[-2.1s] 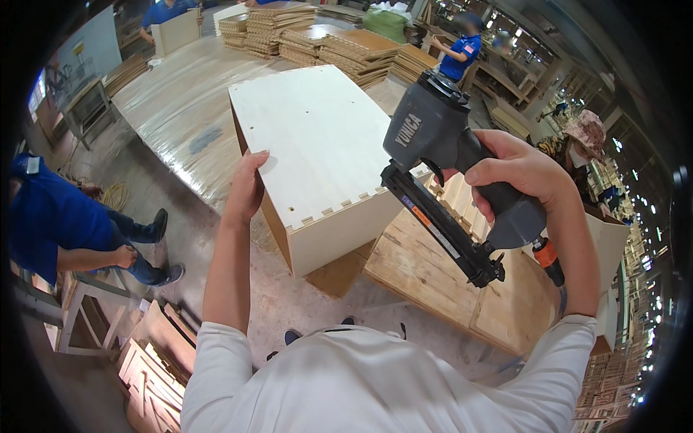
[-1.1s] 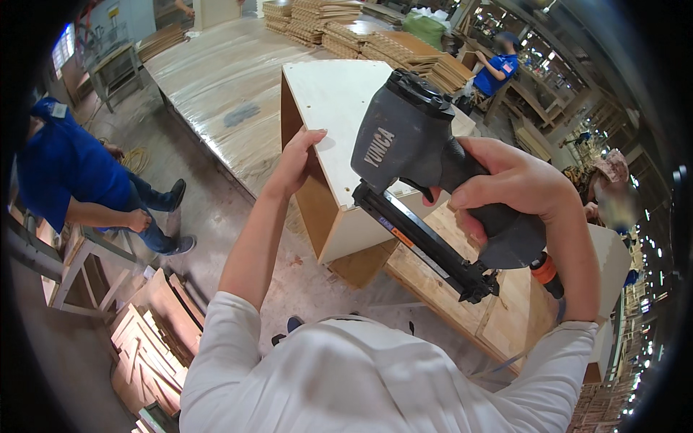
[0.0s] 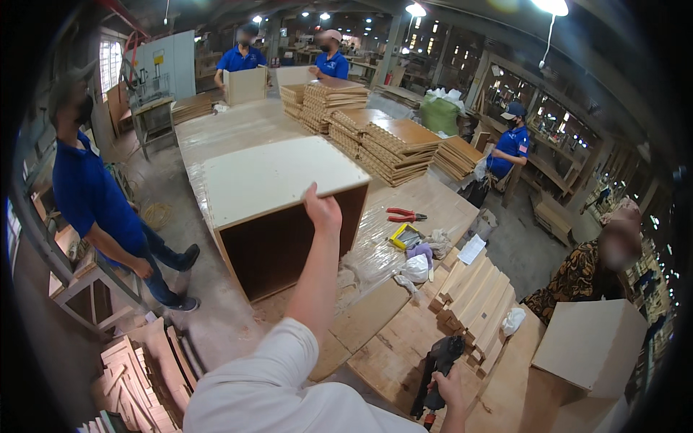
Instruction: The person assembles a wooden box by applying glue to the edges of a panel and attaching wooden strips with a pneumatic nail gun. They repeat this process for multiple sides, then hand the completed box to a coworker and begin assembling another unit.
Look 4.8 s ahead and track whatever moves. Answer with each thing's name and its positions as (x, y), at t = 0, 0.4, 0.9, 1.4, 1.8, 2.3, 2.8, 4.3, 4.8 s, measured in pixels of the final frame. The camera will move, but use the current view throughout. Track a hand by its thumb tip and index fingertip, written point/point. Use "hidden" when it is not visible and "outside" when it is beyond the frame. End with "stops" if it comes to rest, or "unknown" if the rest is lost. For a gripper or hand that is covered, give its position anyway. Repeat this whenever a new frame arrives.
wooden drawer box: (284, 211) (302, 213) (304, 227) (343, 260) (344, 259) (336, 258) (332, 259) (341, 258) (341, 249)
pneumatic nail gun: (436, 373) (442, 383) (454, 378) (461, 315) (444, 304) (392, 297) (357, 297) (453, 372) (441, 372)
left hand: (309, 184)/(310, 178) (208, 198)/(219, 195) (234, 223)/(237, 228) (282, 322)/(278, 317) (281, 323)/(277, 317) (280, 321)/(276, 316) (281, 321)/(277, 317) (273, 319)/(268, 292) (261, 309)/(264, 293)
right hand: (436, 374)/(443, 366) (442, 383)/(450, 375) (461, 376)/(469, 361) (492, 295)/(490, 286) (465, 284)/(468, 281) (431, 285)/(436, 278) (403, 291)/(406, 280) (459, 368)/(461, 362) (425, 374)/(445, 358)

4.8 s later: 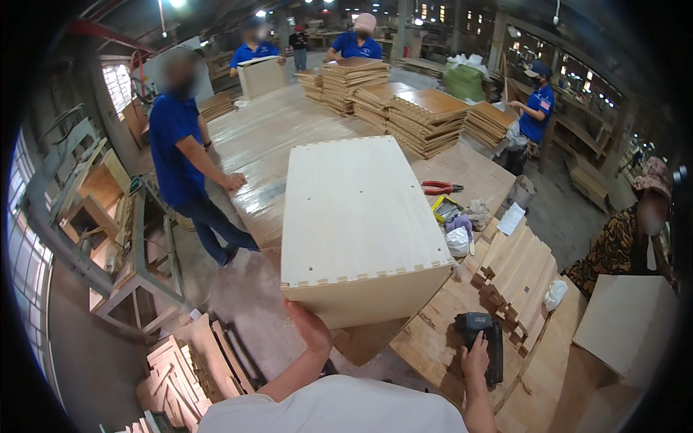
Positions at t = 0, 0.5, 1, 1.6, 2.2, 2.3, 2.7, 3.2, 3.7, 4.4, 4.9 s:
wooden drawer box: (363, 227) (336, 198) (356, 230) (350, 231) stops
small plastic bag of white glue: (448, 257) (448, 257) (448, 257) (485, 266) (468, 304) (472, 310) (475, 315) (469, 314) (450, 307) (437, 321) (379, 297)
left hand: (287, 304)/(288, 287) (230, 179)/(245, 179) (258, 214)/(265, 218) (391, 301)/(392, 289) (455, 319)/(459, 317) (457, 324)/(457, 326) (459, 324)/(461, 334) (449, 329)/(454, 326) (444, 324)/(443, 318) (431, 330)/(431, 316) (376, 303)/(383, 305)
right hand: (464, 347)/(483, 328) (470, 341)/(480, 334) (454, 264)/(457, 259) (479, 277)/(476, 271) (458, 313)/(455, 301) (459, 316)/(458, 305) (462, 319)/(461, 313) (461, 319)/(451, 311) (455, 322)/(446, 307) (436, 320)/(422, 310) (391, 295)/(378, 286)

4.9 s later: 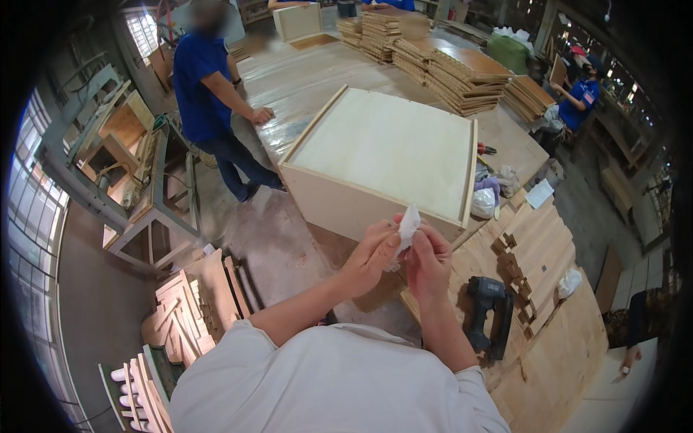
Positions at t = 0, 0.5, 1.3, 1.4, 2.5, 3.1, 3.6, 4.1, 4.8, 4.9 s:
small plastic bag of white glue: (406, 231) (334, 182) (312, 161) (311, 159) (327, 167) (382, 185) (450, 211) (469, 216) (382, 180) (363, 171)
left hand: (400, 239)/(407, 244) (330, 195)/(345, 195) (270, 285)/(269, 288) (271, 283)/(271, 285) (284, 269)/(283, 275) (286, 272)/(283, 277) (292, 279)/(292, 277) (294, 282)/(295, 280) (295, 275)/(292, 279) (292, 275)/(289, 281)
right hand: (417, 234)/(405, 222) (341, 169)/(339, 162) (320, 153)/(318, 148) (319, 153)/(317, 148) (338, 163)/(339, 158) (396, 183)/(397, 179) (460, 210)/(462, 208) (478, 214)/(482, 214) (389, 180)/(391, 180) (369, 174)/(372, 173)

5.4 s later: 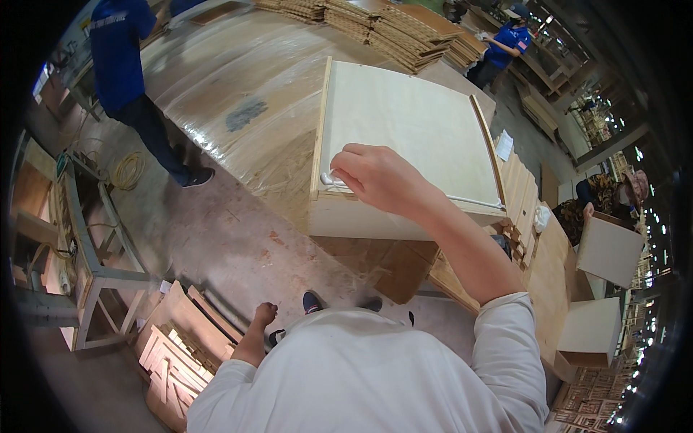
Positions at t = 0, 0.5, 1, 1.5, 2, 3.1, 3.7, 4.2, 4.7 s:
small plastic bag of white glue: (337, 176) (409, 177) (461, 185) (467, 194) (512, 218) (479, 306) outside hidden hidden
left hand: (279, 303)/(280, 310) (280, 297)/(279, 303) (284, 299)/(284, 299) (286, 292)/(283, 297) (287, 293)/(284, 300) (293, 300)/(290, 300) (378, 335)/(372, 335) (387, 361)/(380, 355) (388, 342)/(377, 337)
right hand: (342, 175)/(344, 172) (410, 174)/(411, 172) (465, 182)/(456, 177) (460, 188)/(456, 183) (501, 195)/(500, 193) (491, 297)/(495, 294) outside outside (458, 403)/(454, 402)

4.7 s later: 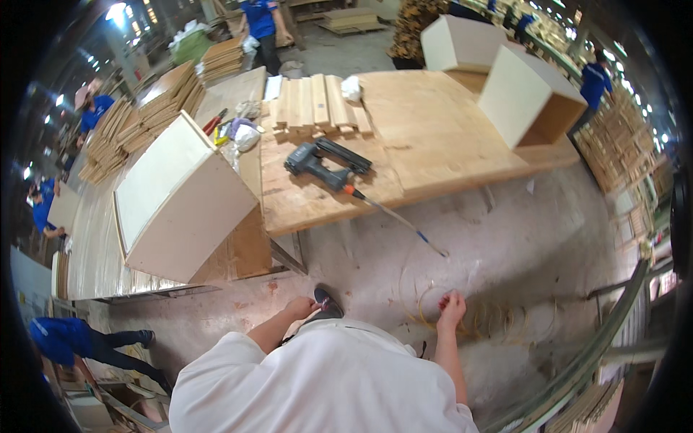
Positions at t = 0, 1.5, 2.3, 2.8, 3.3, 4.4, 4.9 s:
wooden strip: hidden (297, 122) (261, 170) (200, 156) (125, 182) (159, 208) (159, 214)
left hand: (321, 305)/(314, 308) (288, 225)/(298, 230) (267, 211)/(260, 208) (200, 216)/(178, 192) (190, 216)/(160, 193) (156, 205)/(158, 201) (164, 217)/(158, 205)
right hand: (455, 292)/(450, 295) (316, 146)/(314, 132) (291, 186)/(285, 183) (236, 171)/(232, 157) (154, 186)/(150, 158) (169, 196)/(162, 194) (171, 201)/(163, 200)

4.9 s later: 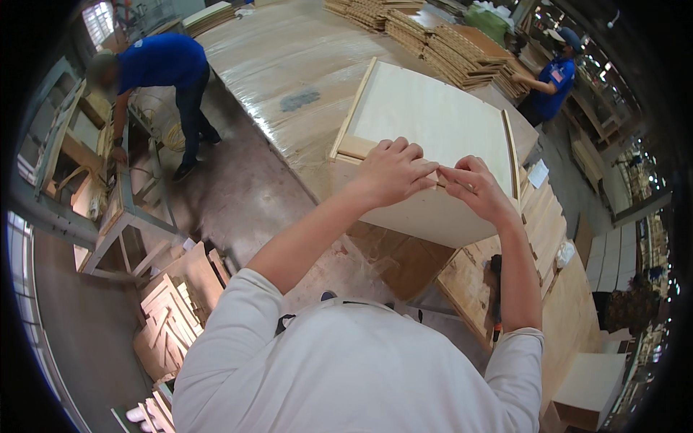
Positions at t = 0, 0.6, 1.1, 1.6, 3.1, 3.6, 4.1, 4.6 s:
pneumatic nail gun: (495, 294) (495, 294) (505, 286) (524, 298) (507, 311) (492, 296) (497, 296) (473, 283)
wooden strip: (424, 173) (440, 178) (451, 192) (453, 220) (477, 223) (478, 227) (483, 219) (478, 219)
left hand: (427, 186)/(433, 167) (423, 192)/(436, 173) (481, 227)/(498, 217) (460, 252)/(476, 242) (497, 239)/(514, 233) (499, 242)/(520, 241) (489, 235)/(504, 225) (470, 229)/(486, 221)
right hand: (450, 189)/(443, 172) (526, 291)/(538, 284) (493, 297)/(513, 275) (512, 319)/(512, 316) (491, 329)/(486, 326) (474, 307)/(475, 304) (478, 308)/(475, 307) (453, 297)/(455, 294)

